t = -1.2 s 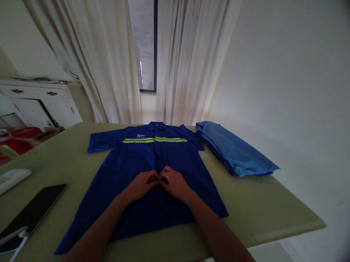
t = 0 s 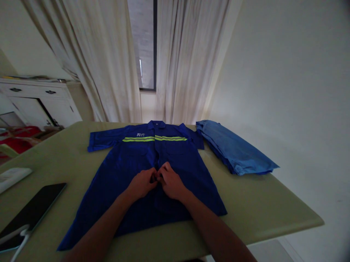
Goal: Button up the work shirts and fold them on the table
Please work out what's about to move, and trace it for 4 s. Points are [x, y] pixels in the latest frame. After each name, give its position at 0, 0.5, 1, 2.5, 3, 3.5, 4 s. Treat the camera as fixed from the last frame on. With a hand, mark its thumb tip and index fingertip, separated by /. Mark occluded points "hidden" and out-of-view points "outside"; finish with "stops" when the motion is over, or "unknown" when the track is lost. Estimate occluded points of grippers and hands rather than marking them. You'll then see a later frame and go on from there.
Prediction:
dark blue work shirt with reflective stripe: [153, 166] [154, 166] [154, 166] [159, 188] [153, 196] [156, 186] [157, 184]
left hand: [155, 182]/[156, 179] [158, 180]/[158, 179] [158, 181]/[159, 182] [153, 186]/[160, 174] [146, 245]/[161, 220] [154, 167]/[155, 166] [133, 143]/[133, 142]
right hand: [160, 178]/[158, 177] [161, 176]/[161, 174] [167, 176]/[162, 172] [160, 246]/[152, 245] [170, 156]/[172, 148] [173, 143]/[174, 137] [178, 141]/[179, 138]

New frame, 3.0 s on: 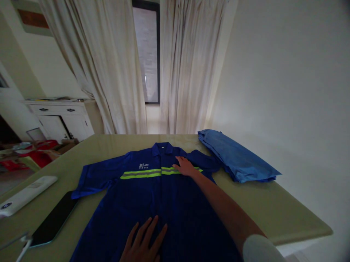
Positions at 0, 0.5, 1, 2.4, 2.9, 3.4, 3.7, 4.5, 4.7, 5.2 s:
dark blue work shirt with reflective stripe: [159, 204] [161, 194] [162, 193] hidden [156, 202] [160, 203] [159, 203] [160, 200] [159, 198] [161, 196]
left hand: [153, 253]/[166, 227] [160, 175]/[160, 175] [140, 154]/[140, 152] unknown
right hand: [174, 165]/[176, 158] [176, 153]/[177, 147] [182, 151]/[182, 148] unknown

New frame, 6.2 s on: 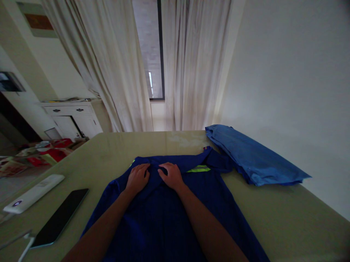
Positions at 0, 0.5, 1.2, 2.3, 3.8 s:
dark blue work shirt with reflective stripe: [167, 207] [168, 211] [174, 208] [162, 201] [163, 202]
left hand: [147, 171]/[150, 164] [150, 168]/[148, 160] [150, 167]/[148, 158] [204, 175]/[201, 161] [207, 178]/[207, 168]
right hand: [159, 170]/[158, 167] [161, 169]/[159, 166] [217, 164]/[225, 160] [241, 160]/[237, 154] [220, 161]/[222, 160]

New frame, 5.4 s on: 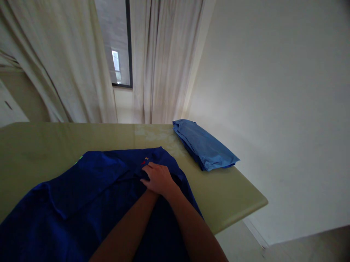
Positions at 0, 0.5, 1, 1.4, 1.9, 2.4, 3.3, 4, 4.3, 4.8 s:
dark blue work shirt with reflective stripe: [118, 204] [118, 204] [124, 205] [121, 208] [117, 210] [114, 211] [118, 207] [117, 208] stops
right hand: [143, 177]/[143, 170] [144, 175]/[146, 174] [148, 165]/[151, 160] [166, 156]/[168, 152] [169, 159]/[167, 156] [159, 155]/[154, 150] [164, 160]/[169, 160] [166, 159]/[170, 159] [171, 162]/[172, 163] [161, 160]/[164, 152]

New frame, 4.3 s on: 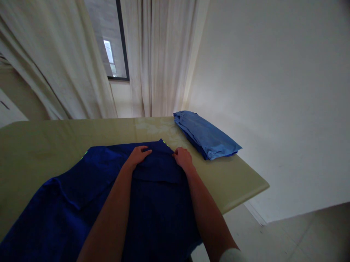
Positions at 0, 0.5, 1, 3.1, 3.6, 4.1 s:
dark blue work shirt with reflective stripe: [126, 199] [126, 199] [127, 212] [134, 204] [134, 160] [128, 206]
left hand: [152, 150]/[151, 149] [152, 147]/[152, 149] [104, 191]/[105, 176] outside [61, 172]/[51, 169] outside
right hand: [174, 154]/[175, 155] [164, 153]/[166, 144] [150, 164]/[153, 150] [225, 192]/[219, 187] [186, 151]/[191, 147] [200, 186]/[199, 178]

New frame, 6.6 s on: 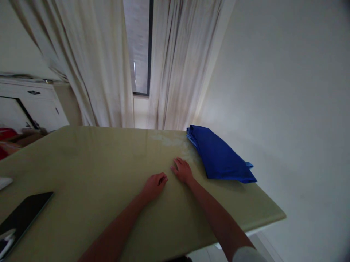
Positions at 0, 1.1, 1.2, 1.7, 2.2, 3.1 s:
left hand: [167, 179]/[166, 183] [165, 188]/[163, 176] [165, 188]/[163, 176] [165, 188]/[163, 176] [165, 186]/[163, 170] [165, 186]/[162, 175]

